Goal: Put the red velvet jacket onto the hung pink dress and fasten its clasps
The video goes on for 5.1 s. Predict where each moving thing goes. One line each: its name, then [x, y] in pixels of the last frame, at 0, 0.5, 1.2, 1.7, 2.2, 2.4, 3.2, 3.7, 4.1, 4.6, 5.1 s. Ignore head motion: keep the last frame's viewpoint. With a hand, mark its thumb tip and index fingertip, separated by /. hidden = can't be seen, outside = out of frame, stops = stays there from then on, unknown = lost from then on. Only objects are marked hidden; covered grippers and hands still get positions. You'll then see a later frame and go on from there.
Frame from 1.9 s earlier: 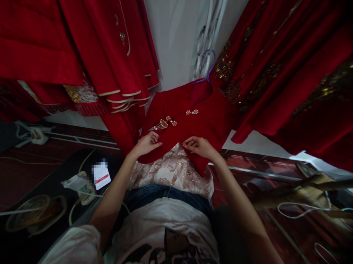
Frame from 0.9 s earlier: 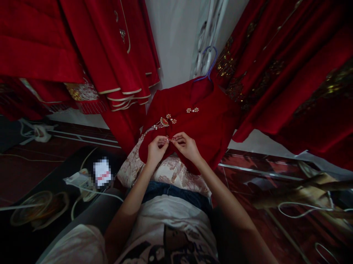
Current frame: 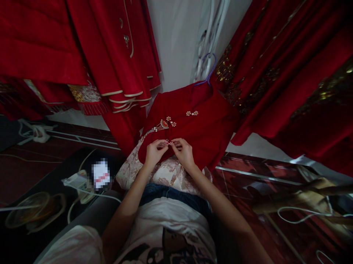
red velvet jacket: [188, 126] [186, 128] [190, 127] [191, 128] [193, 128] [193, 128] [195, 128] [195, 128] [194, 133] [194, 98] [195, 99]
left hand: [167, 146]/[168, 143] [165, 144]/[162, 140] [173, 144]/[170, 143] [171, 126]/[173, 120] [176, 121]/[176, 122] [177, 119]/[178, 120] [188, 118]/[190, 112] [194, 111]/[199, 111] [186, 110]/[180, 111] [170, 94]/[168, 93] [176, 96]/[176, 94]
right hand: [173, 143]/[171, 142] [198, 128]/[196, 127] [218, 125]/[214, 123] [217, 126]/[214, 124] [217, 127]/[214, 126] [218, 127]/[214, 126] [220, 127]/[216, 127] [220, 122]/[216, 122] [190, 104]/[202, 104] [227, 97]/[232, 99] [227, 100]/[232, 102]

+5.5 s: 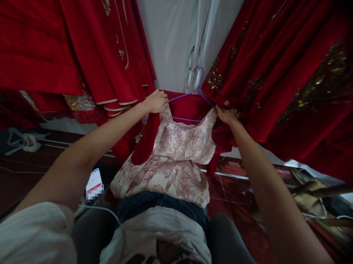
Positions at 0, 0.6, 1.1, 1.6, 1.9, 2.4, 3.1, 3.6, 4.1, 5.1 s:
red velvet jacket: [186, 108] [157, 129] [157, 129] [157, 129] [157, 129] [157, 129] [157, 129] [157, 129] [157, 129] [150, 121]
left hand: [167, 105]/[166, 107] [166, 105]/[164, 108] [151, 114]/[150, 119] [195, 129]/[193, 129] [195, 135]/[193, 134] [195, 136]/[195, 136] [165, 110]/[164, 113] [152, 112]/[151, 112] [156, 96]/[163, 106] [169, 69]/[168, 77]
right hand: [217, 106]/[220, 110] [224, 109]/[222, 112] [225, 128]/[227, 130] [211, 127]/[211, 126] [236, 124]/[236, 126] [242, 122]/[242, 124] [224, 107]/[227, 114] [225, 107]/[228, 114] stops

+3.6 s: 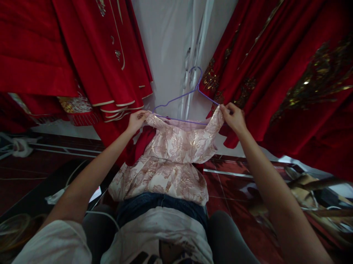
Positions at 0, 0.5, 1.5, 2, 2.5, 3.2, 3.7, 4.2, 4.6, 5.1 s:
red velvet jacket: [143, 141] [143, 141] [149, 122] [165, 130] [161, 115] [173, 120] [183, 113] [187, 115] [185, 114] [184, 126]
pink brocade dress: [172, 160] [173, 160] [175, 160] [177, 163] [175, 167] [171, 176] stops
left hand: [150, 112]/[149, 113] [154, 96]/[161, 106] [167, 71]/[166, 78] [179, 118]/[178, 119] [176, 125]/[175, 127] [176, 108]/[175, 101] [179, 110]/[178, 102] [182, 112]/[178, 101] [182, 112]/[178, 103] [183, 110]/[175, 101]
right hand: [222, 106]/[225, 114] [221, 107]/[225, 114] [220, 106]/[227, 114] [211, 109]/[216, 116] unknown

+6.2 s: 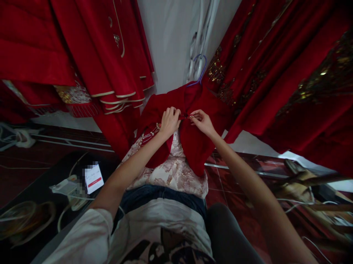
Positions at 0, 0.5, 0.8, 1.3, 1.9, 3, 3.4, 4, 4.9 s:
left hand: [179, 119]/[180, 115] [184, 126]/[182, 126] [184, 123]/[183, 119] [188, 118]/[187, 116] [189, 120]/[188, 120] [173, 118]/[181, 123] [167, 124]/[165, 121] [163, 126]/[165, 123] [164, 126]/[162, 121]
right hand: [190, 118]/[192, 116] [191, 119]/[193, 117] [191, 118]/[192, 116] [190, 117]/[190, 114] [190, 118]/[190, 112] [189, 136]/[189, 132] [171, 130]/[177, 126] [167, 127]/[170, 124] [175, 128]/[170, 124]

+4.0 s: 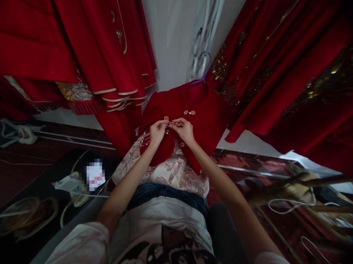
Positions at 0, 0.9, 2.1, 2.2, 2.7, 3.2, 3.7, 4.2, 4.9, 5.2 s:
left hand: [165, 124]/[168, 122] [166, 125]/[164, 120] [168, 137]/[167, 133] [167, 137]/[167, 133] [167, 137]/[167, 134] [161, 136]/[162, 131] [167, 139]/[169, 134] [169, 137]/[168, 135] [168, 129]/[169, 125] [171, 123]/[174, 122]
right hand: [170, 125]/[173, 123] [177, 126]/[173, 122] [174, 135]/[177, 131] [169, 135]/[171, 132] [171, 133]/[169, 133] [186, 134]/[186, 132] [191, 132]/[189, 130] [191, 133]/[190, 132] stops

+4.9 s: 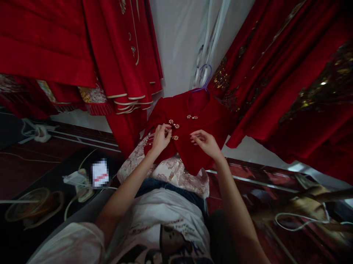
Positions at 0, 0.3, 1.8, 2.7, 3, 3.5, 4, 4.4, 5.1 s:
red velvet jacket: [186, 128] [187, 127] [190, 128] [188, 129] [192, 105] [193, 103] [194, 109] [148, 135] [148, 135]
pink brocade dress: [171, 173] [171, 173] [171, 173] [171, 173] [171, 173] [171, 173] [179, 151] [174, 151] [176, 150]
left hand: [170, 131]/[172, 128] [173, 126]/[176, 125] [194, 120]/[195, 119] [182, 111]/[177, 110] [180, 106]/[181, 105] [177, 107]/[178, 105] [170, 106]/[170, 107] [169, 101]/[170, 104] [163, 102]/[160, 110]
right hand: [192, 137]/[191, 136] [193, 137]/[192, 136] [190, 138]/[187, 138] [190, 101]/[203, 100] [209, 95]/[216, 97] [219, 94]/[225, 99] unknown

